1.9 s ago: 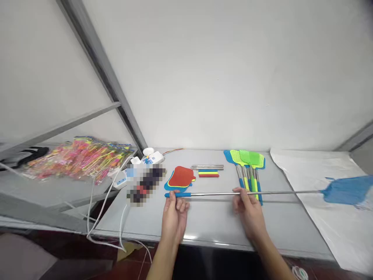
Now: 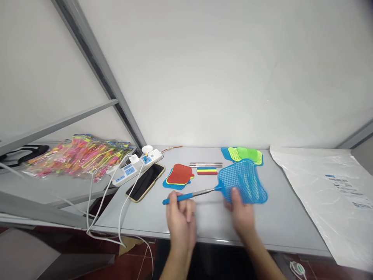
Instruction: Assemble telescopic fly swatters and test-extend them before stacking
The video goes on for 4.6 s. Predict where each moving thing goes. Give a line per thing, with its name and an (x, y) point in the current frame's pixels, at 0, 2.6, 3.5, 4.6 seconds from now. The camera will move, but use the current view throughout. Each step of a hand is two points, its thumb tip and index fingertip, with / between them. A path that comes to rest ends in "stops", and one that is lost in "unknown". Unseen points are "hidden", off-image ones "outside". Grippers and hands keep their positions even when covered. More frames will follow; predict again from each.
blue telescopic fly swatter: (215, 189) (236, 150) (249, 152) (241, 169)
left hand: (172, 192)/(176, 199) (203, 165)/(200, 173) (216, 184)/(214, 185) (209, 175)/(207, 182)
right hand: (238, 188)/(238, 191) (242, 146)/(248, 157) (245, 164)/(248, 168) (243, 175)/(247, 178)

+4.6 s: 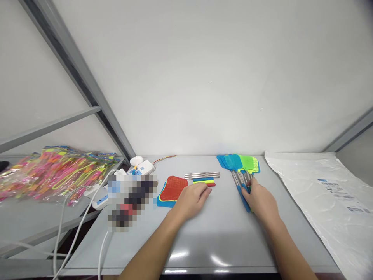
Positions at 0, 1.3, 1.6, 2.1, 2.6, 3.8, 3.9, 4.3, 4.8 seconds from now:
red handle grip: (207, 185) (207, 185) (207, 185) hidden hidden (208, 213) stops
telescopic metal rod: (202, 177) (204, 178) (202, 176) (201, 187) (205, 194) (227, 190) (226, 189) (217, 188) (216, 188)
left hand: (209, 189)/(207, 197) (194, 190)/(190, 187) (195, 192)/(193, 189) (183, 200)/(185, 202) (198, 210)/(200, 205) (216, 213)/(214, 223) (215, 212)/(214, 221) (213, 211)/(215, 216) (213, 210)/(216, 212)
right hand: (244, 186)/(248, 188) (200, 176)/(199, 173) (198, 172)/(198, 168) (203, 189)/(204, 187) (202, 196)/(205, 199) (219, 178)/(216, 190) (216, 178)/(213, 191) (207, 181)/(205, 193) (205, 181)/(204, 194)

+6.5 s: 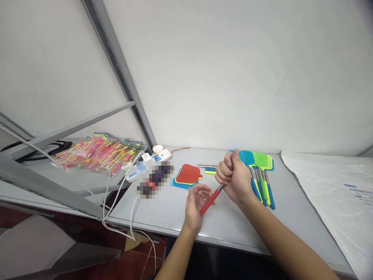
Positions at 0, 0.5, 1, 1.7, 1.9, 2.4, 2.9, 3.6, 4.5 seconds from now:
red handle grip: (210, 201) (204, 204) (202, 205) (191, 198) (187, 201) (182, 193) (190, 189) (184, 194) (187, 188)
telescopic metal rod: (228, 175) (224, 180) (223, 182) (224, 207) (214, 216) (205, 208) (211, 208) (207, 187) (208, 177)
left hand: (194, 188)/(211, 192) (183, 181)/(201, 188) (181, 179)/(199, 189) (170, 191)/(181, 193) (169, 190)/(181, 195) (174, 185)/(185, 196) (184, 179)/(191, 195) (177, 194)/(176, 203) (180, 193)/(172, 205)
right hand: (237, 149)/(229, 167) (234, 153)/(227, 175) (233, 154)/(226, 174) (215, 204)/(210, 203) (208, 215)/(202, 215) (206, 211)/(202, 218) (209, 208)/(205, 216) (208, 185)/(211, 192) (212, 170)/(217, 179)

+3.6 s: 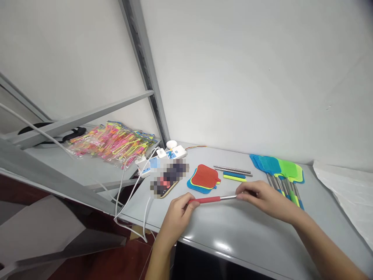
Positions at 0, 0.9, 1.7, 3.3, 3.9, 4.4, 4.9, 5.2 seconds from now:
red handle grip: (206, 200) (211, 195) (224, 196) (236, 213) (245, 208) (242, 206) stops
telescopic metal rod: (234, 197) (236, 184) (245, 180) (242, 179) (264, 186) (264, 184) (265, 187) (265, 187)
red mesh swatter head: (205, 177) (205, 177) (205, 177) (270, 163) (291, 170) (290, 170) (290, 171) (286, 172)
left hand: (198, 199)/(195, 210) (203, 200)/(193, 213) (217, 195)/(215, 216) (252, 185)/(249, 189) (265, 186)/(265, 203) (263, 186)/(263, 202) (263, 188)/(263, 204) (263, 187)/(258, 201)
right hand: (237, 196)/(238, 203) (239, 177)/(243, 188) (247, 170)/(252, 181) (282, 161)/(276, 165) (312, 168)/(300, 164) (309, 167)/(297, 163) (308, 167)/(297, 162) (303, 169)/(292, 167)

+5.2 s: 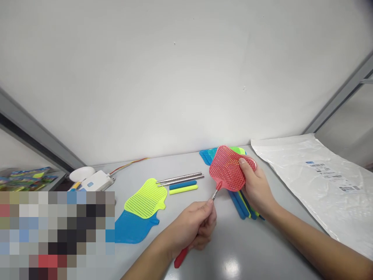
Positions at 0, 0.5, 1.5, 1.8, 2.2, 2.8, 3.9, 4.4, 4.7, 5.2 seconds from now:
red handle grip: (186, 249) (186, 263) (170, 269) (167, 262) (161, 259) (161, 248) hidden (181, 211) (178, 195) (176, 221)
telescopic metal rod: (213, 198) (216, 193) (222, 182) (228, 185) (238, 179) (252, 167) (266, 155) (268, 157) (279, 180) (262, 168)
red mesh swatter head: (230, 168) (219, 179) (250, 139) (264, 144) (299, 130) (324, 110) (347, 96) (357, 112) (342, 120) (322, 130)
left hand: (211, 199)/(209, 224) (212, 198)/(216, 222) (213, 202)/(206, 223) (212, 205)/(201, 226) (211, 211)/(198, 231) (205, 211)/(192, 229) (203, 209)/(191, 226) (193, 206)/(181, 220) (187, 195)/(178, 207) (191, 211)/(181, 229)
right hand: (242, 159)/(233, 159) (230, 166)/(223, 168) (264, 147)/(246, 152) (237, 164)/(232, 177) (263, 149)/(249, 156) (256, 153)/(245, 163) (245, 160)/(236, 171) (247, 160)/(239, 169) (235, 170)/(218, 170) (269, 155)/(255, 165)

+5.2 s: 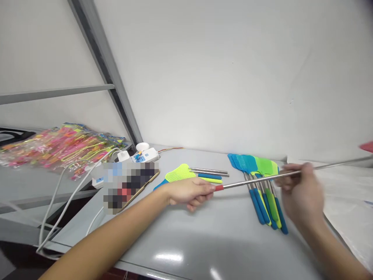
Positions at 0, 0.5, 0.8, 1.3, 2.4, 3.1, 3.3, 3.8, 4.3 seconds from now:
red handle grip: (207, 191) (212, 206) (212, 203) (211, 202) (242, 225) (269, 200) (267, 201) (267, 203) hidden
telescopic metal rod: (294, 173) (269, 186) (245, 186) (235, 188) (237, 187) (266, 176) (264, 177) (262, 179) hidden
red mesh swatter head: (368, 147) (355, 156) (297, 159) (269, 166) (234, 146) (265, 150) (262, 152) (258, 158) (253, 160)
left hand: (220, 187)/(209, 198) (223, 200)/(212, 215) (220, 198)/(211, 212) (218, 196)/(210, 212) (234, 215)/(239, 229) (230, 217)/(233, 227) (229, 219)/(233, 227) (231, 220)/(233, 226) (207, 184)/(208, 187)
right hand: (305, 166)/(287, 172) (314, 158)/(298, 162) (267, 167)/(247, 165) (282, 163)/(272, 160) (237, 190)/(241, 194) (266, 176)/(272, 181) (265, 178)/(270, 183) (263, 177)/(271, 185) (233, 181)/(242, 189)

